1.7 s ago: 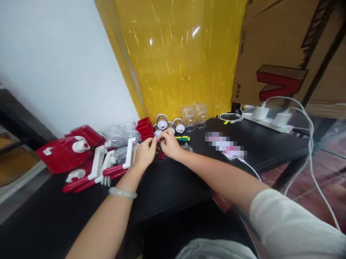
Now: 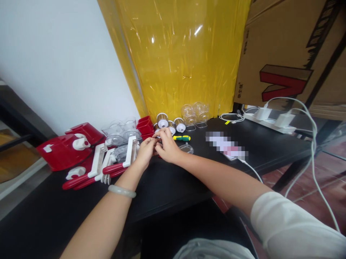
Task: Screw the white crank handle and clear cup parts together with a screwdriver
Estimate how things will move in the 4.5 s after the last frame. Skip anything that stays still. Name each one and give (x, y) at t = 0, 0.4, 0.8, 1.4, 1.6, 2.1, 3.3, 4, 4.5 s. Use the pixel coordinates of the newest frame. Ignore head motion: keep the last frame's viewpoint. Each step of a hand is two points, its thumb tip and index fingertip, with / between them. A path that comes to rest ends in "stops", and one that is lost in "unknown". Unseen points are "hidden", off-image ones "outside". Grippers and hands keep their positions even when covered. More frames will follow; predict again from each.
left hand: (159, 140)/(156, 143) (160, 139)/(156, 143) (160, 139)/(156, 143) (160, 140)/(157, 142) (160, 140)/(157, 142) (159, 142)/(159, 141) (159, 138)/(159, 138) (136, 146)/(124, 143) (132, 149)/(128, 145)
right hand: (157, 145)/(153, 139) (157, 145)/(152, 139) (158, 145)/(153, 139) (157, 146)/(152, 140) (158, 146)/(153, 140) (156, 149)/(151, 142) (158, 142)/(153, 136) (171, 138)/(171, 137) (170, 139)/(170, 140)

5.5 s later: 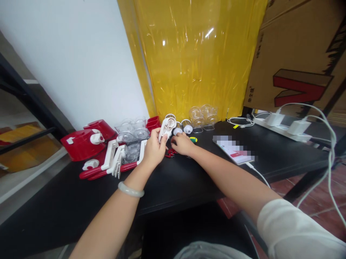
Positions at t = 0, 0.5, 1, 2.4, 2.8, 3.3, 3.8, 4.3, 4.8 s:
white crank handle with red grip: (165, 132) (168, 134) (168, 134) (160, 136) (164, 137) (164, 138) (162, 137) (163, 137) (165, 137)
small red latch piece: hidden hidden hidden (169, 128) (170, 130) (169, 133) stops
left hand: (167, 136)/(164, 132) (172, 141)/(165, 132) (170, 141)/(166, 131) (161, 130)/(164, 138) (162, 133)/(163, 134) (163, 132)/(159, 133) (162, 132)/(157, 133) (162, 133)/(159, 135) (166, 133)/(166, 136)
right hand: (172, 144)/(171, 144) (169, 150)/(166, 151) (168, 145)/(163, 144) (171, 130)/(169, 129) (169, 132)/(169, 132) (167, 132)/(170, 134) (167, 137)/(164, 135) (167, 136)/(163, 136) (168, 136)/(167, 133)

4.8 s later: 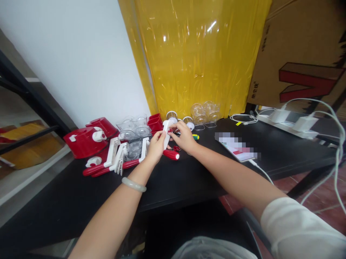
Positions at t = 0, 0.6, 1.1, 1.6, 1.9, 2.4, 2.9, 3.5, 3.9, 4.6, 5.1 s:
left hand: (168, 130)/(168, 133) (168, 130)/(169, 131) (168, 130)/(168, 131) (170, 130)/(170, 131) (158, 126)/(169, 131) (158, 130)/(171, 138) (168, 135)/(176, 137) (172, 138)/(168, 136) (171, 139)/(167, 137) (168, 140)/(166, 138) (167, 140)/(166, 138)
right hand: (170, 133)/(169, 130) (170, 132)/(174, 132) (167, 133)/(172, 135) (167, 133)/(171, 114) (171, 132)/(172, 117) (171, 134)/(171, 122) (177, 130)/(174, 120) (178, 140)/(179, 140) (175, 142)/(174, 142) (174, 151)/(175, 150) (172, 140)/(172, 141)

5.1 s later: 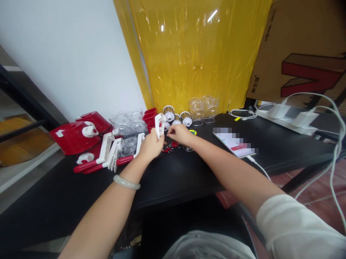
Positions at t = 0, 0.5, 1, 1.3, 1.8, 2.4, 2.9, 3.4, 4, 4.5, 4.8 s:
white crank handle with red grip: (159, 127) (161, 127) (162, 128) (162, 128) (163, 128) (163, 127) (164, 126) (164, 125) (164, 124) (114, 116) (74, 109)
small red latch piece: (161, 124) hidden hidden hidden hidden (166, 124) (166, 123) (165, 122) (165, 121) (116, 114) (77, 109)
left hand: (163, 135)/(161, 134) (164, 136)/(161, 135) (164, 136)/(160, 136) (164, 136)/(160, 136) (165, 137)/(161, 136) (169, 135)/(167, 133) stops
right hand: (168, 135)/(168, 136) (164, 131)/(168, 126) (164, 131)/(169, 126) (164, 131)/(168, 126) (164, 130)/(168, 127) (164, 128)/(168, 127) (164, 124)/(175, 117) (164, 126)/(166, 119) (162, 126)/(165, 119) (143, 140)/(143, 139) (117, 151)/(120, 153)

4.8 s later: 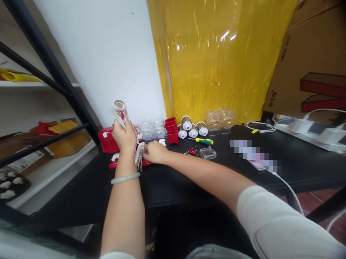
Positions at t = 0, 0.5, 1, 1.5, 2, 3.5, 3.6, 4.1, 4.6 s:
white crank handle with red grip: (121, 115) (139, 119) (146, 121) (147, 121) (164, 125) (181, 137) stops
small red latch piece: (123, 115) (140, 117) (148, 118) (155, 118) (163, 119) (182, 138) stops
flat white crank cover plate: hidden (164, 154) (165, 153) (168, 153) (185, 123) (190, 137) stops
left hand: (126, 118)/(128, 122) (142, 121)/(143, 125) (149, 124)/(149, 127) (150, 125)/(149, 128) (165, 123)/(166, 125) (189, 142)/(186, 134) stops
right hand: (145, 152)/(146, 153) (162, 151)/(166, 150) (163, 153)/(165, 146) (164, 152)/(167, 143) (187, 129)/(185, 125) (186, 140)/(180, 130) stops

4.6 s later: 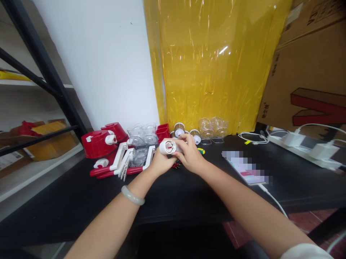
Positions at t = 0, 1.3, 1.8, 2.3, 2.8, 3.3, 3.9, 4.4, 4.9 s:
white crank handle with red grip: (169, 147) (162, 137) (162, 138) (163, 139) (165, 138) (176, 140) (177, 141) stops
flat white crank cover plate: (178, 147) (166, 145) (166, 146) (166, 146) (169, 143) (174, 144) stops
left hand: (177, 153)/(177, 144) (165, 141)/(165, 128) (165, 143)/(162, 125) (166, 145)/(164, 127) (170, 142)/(174, 134) (173, 145)/(174, 141) (173, 146)/(174, 143) (174, 146)/(175, 144) (174, 146)/(175, 146)
right hand: (172, 151)/(168, 141) (172, 152)/(174, 149) (171, 155)/(174, 152) (171, 154)/(174, 154) (174, 150)/(174, 151) (177, 146)/(178, 126) (180, 143)/(180, 132) (181, 142)/(183, 132) (179, 141)/(182, 134)

